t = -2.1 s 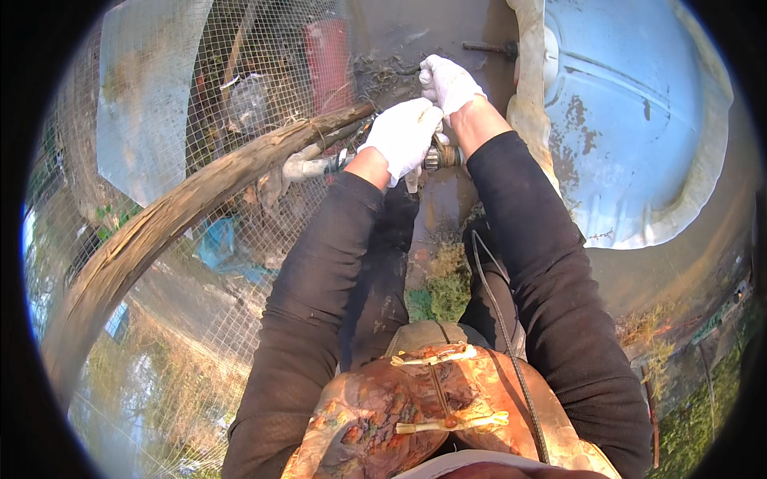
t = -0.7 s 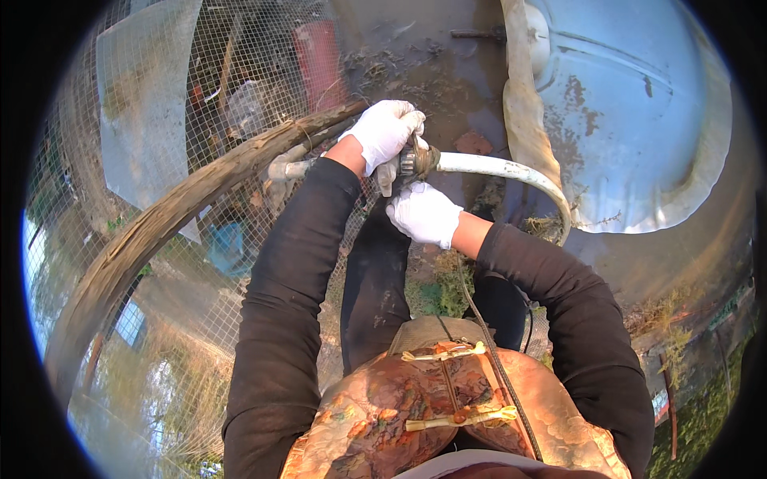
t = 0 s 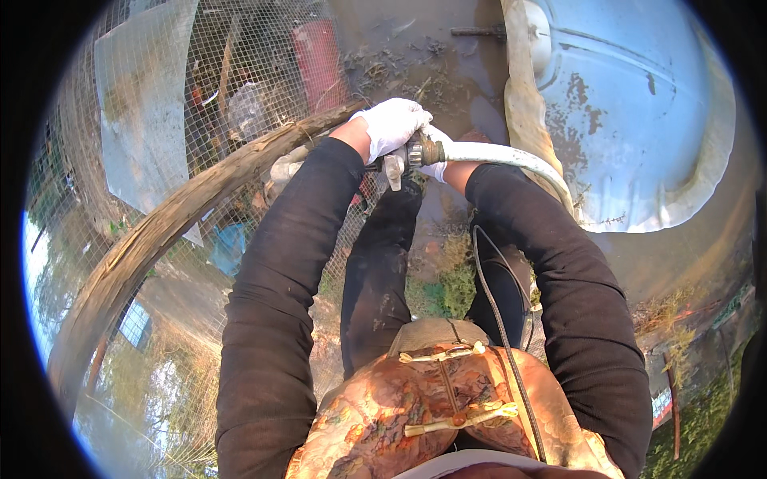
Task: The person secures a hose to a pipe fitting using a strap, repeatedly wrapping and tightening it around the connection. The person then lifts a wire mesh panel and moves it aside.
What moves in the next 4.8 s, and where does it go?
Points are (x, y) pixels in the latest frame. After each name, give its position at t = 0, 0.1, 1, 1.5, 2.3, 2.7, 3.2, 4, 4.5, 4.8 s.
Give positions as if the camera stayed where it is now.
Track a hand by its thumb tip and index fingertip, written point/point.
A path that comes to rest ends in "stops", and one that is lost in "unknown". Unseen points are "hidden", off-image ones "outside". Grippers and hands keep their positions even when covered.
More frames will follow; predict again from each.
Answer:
brown rubber strap: (431, 151) (435, 150) (432, 153) (428, 119) (432, 155) (430, 158) (431, 148) stops
left hand: (429, 120)/(425, 133) (432, 119)/(427, 135) (432, 113)/(427, 131) (431, 110)/(435, 117) (431, 111)/(427, 126) (432, 119)/(427, 132) (431, 120)/(425, 140) (440, 127)/(425, 138) (436, 123)/(417, 134) (439, 126)/(424, 129)
right hand: (400, 126)/(383, 121) (397, 161)/(391, 157) (462, 116)/(461, 128) (438, 64)/(440, 85) (438, 231)/(443, 230) (430, 150)/(431, 138) (423, 121)/(420, 86) (434, 139)/(444, 101) (441, 128)/(434, 117) (430, 132)/(422, 122)

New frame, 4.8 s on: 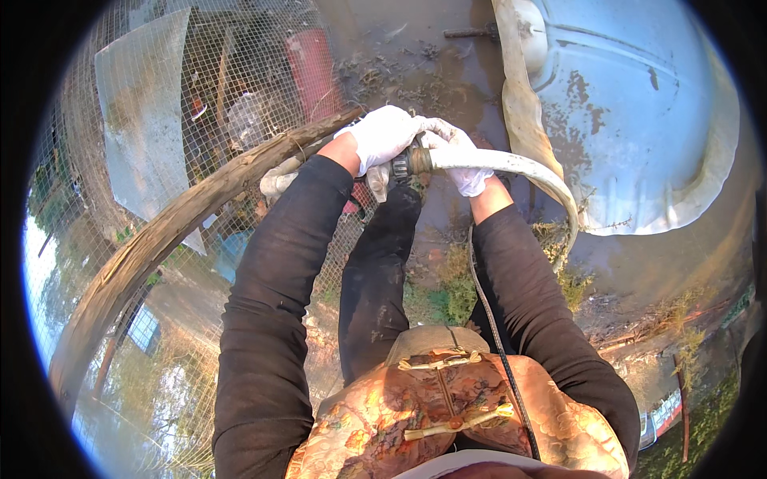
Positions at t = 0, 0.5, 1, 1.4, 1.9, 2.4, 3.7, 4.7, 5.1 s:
left hand: (429, 133)/(415, 135) (426, 120)/(408, 136) (429, 121)/(411, 140) (422, 120)/(406, 139) (423, 118)/(411, 139) (420, 119)/(410, 140) (418, 120)/(412, 135) (414, 109)/(410, 135) (412, 107)/(412, 134)
right hand: (422, 139)/(413, 129) (443, 145)/(429, 138) (445, 135)/(439, 134) (466, 132)/(458, 138) (495, 163)/(493, 160) (484, 199)/(482, 200) (418, 148)/(420, 123) (483, 126)/(472, 110) (418, 149)/(419, 147)

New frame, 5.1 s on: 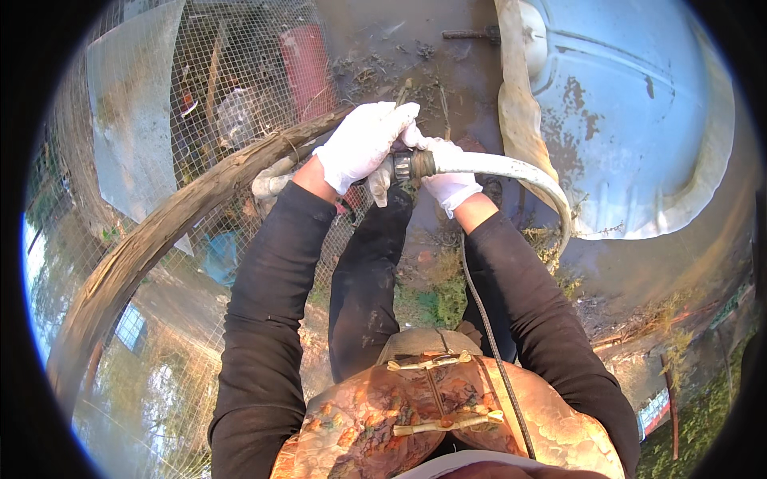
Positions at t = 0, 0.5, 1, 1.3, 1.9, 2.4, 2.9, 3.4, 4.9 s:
brown rubber strap: (422, 163) (427, 165) (428, 163) (427, 159) (417, 154) (413, 165) (407, 168) stops
left hand: (413, 109)/(411, 138) (416, 112)/(414, 141) (428, 120)/(413, 139) (412, 127)/(414, 129) (409, 106)/(408, 122) (384, 122)/(387, 150) (393, 116)/(388, 148) (392, 112)/(386, 143) (397, 125)/(389, 160)
right hand: (413, 152)/(414, 149) (424, 148)/(430, 144) (422, 126)/(432, 134) (412, 117)/(419, 127) (421, 201)/(440, 198) (393, 146)/(397, 147) (467, 36)/(459, 11) (392, 177)/(389, 163) (399, 31)/(405, 23)

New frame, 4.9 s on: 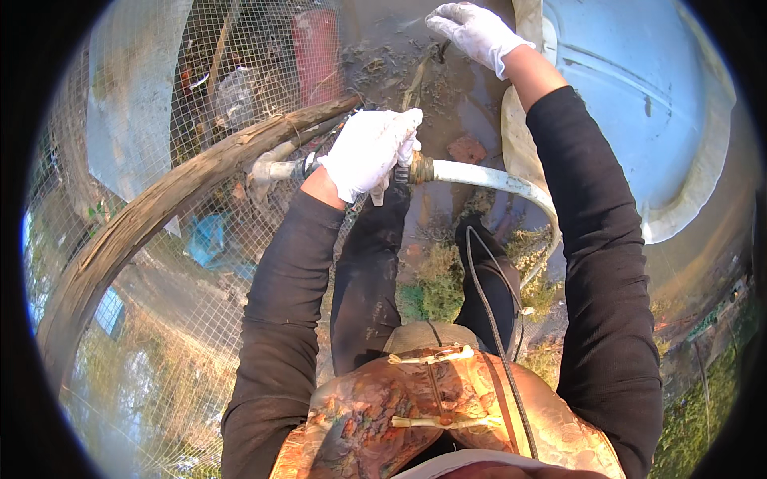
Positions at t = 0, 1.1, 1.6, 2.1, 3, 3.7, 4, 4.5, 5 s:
brown rubber strap: (421, 168) (426, 159) (404, 142) (396, 149) (319, 153) (385, 159) (382, 159) (365, 162) (362, 161)
left hand: (414, 119)/(402, 153) (411, 97)/(410, 127) (355, 118)/(380, 125) (346, 149)/(365, 140) (333, 160)/(349, 147) (349, 171)/(357, 160) (339, 166)/(349, 156) stops
right hand: (423, 27)/(428, 20) (424, 196)/(430, 194) (421, 149)/(437, 156) (411, 153)/(430, 159) (345, 207)/(353, 201) (334, 160)/(340, 156) (357, 137)/(350, 130) (361, 176)/(371, 159) (368, 178)/(371, 161)

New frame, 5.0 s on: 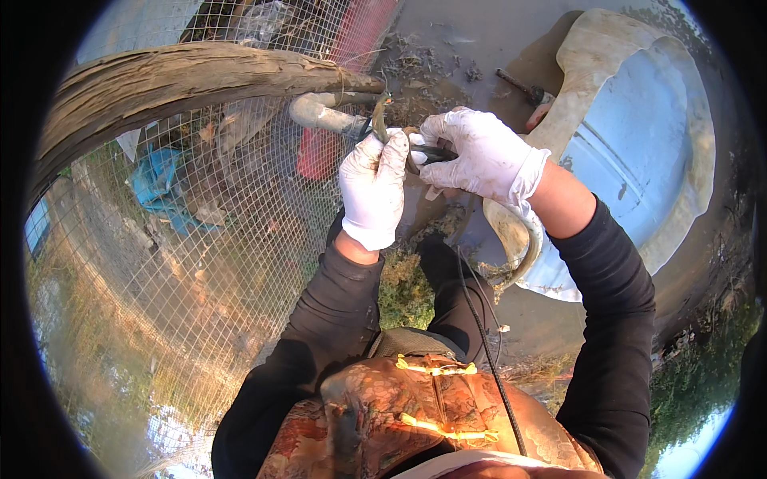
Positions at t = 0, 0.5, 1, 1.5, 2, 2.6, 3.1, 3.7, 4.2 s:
brown rubber strap: (422, 150) (419, 148) (444, 153) (436, 154) (441, 159) (443, 150) (442, 152) (435, 128) (435, 122)
left hand: (400, 138)/(413, 135) (395, 139)/(410, 137) (359, 157)/(388, 177) (366, 156)/(372, 200) (369, 170)/(376, 198) (411, 128)/(419, 134) (423, 118)/(421, 131) (420, 113)/(435, 108) (420, 112)/(428, 112)
right hand: (421, 169)/(424, 153) (431, 126)/(434, 122) (497, 39)/(470, 54) (439, 19)/(428, 26) (420, 35)/(421, 52) (379, 97)/(397, 113) (402, 54)/(420, 68) (446, 66)/(440, 86) (431, 65)/(424, 89)

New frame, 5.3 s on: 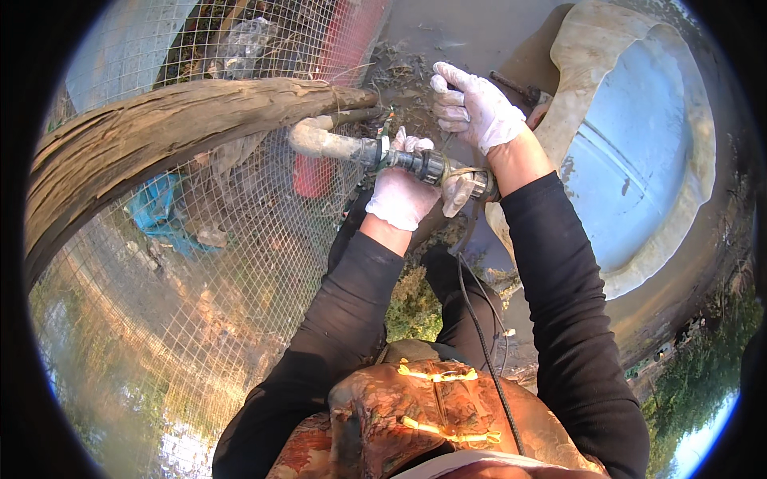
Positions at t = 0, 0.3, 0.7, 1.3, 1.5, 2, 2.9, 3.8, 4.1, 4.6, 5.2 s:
brown rubber strap: (446, 165) (449, 168) (451, 171) (448, 145) (444, 154) (437, 176) hidden (454, 178) (444, 170) (449, 164) (450, 152)
left hand: (399, 132)/(406, 141) (394, 144)/(405, 153) (391, 159)/(403, 152) (413, 160)/(413, 178) (433, 169)/(416, 163) (428, 169)/(424, 160) (431, 165)/(436, 152) (447, 199)/(426, 212) (432, 217)/(414, 228) (407, 157)/(425, 195) (458, 165)/(437, 156)
right hand: (438, 66)/(442, 86) (431, 63)/(438, 84) (437, 63)/(444, 82) (435, 137)/(425, 145) (412, 181)/(413, 170) (453, 162)/(441, 153) (439, 153)/(430, 143) (476, 87)/(468, 102) (458, 64)/(452, 84) (452, 74)/(443, 95) (439, 87)/(455, 96)

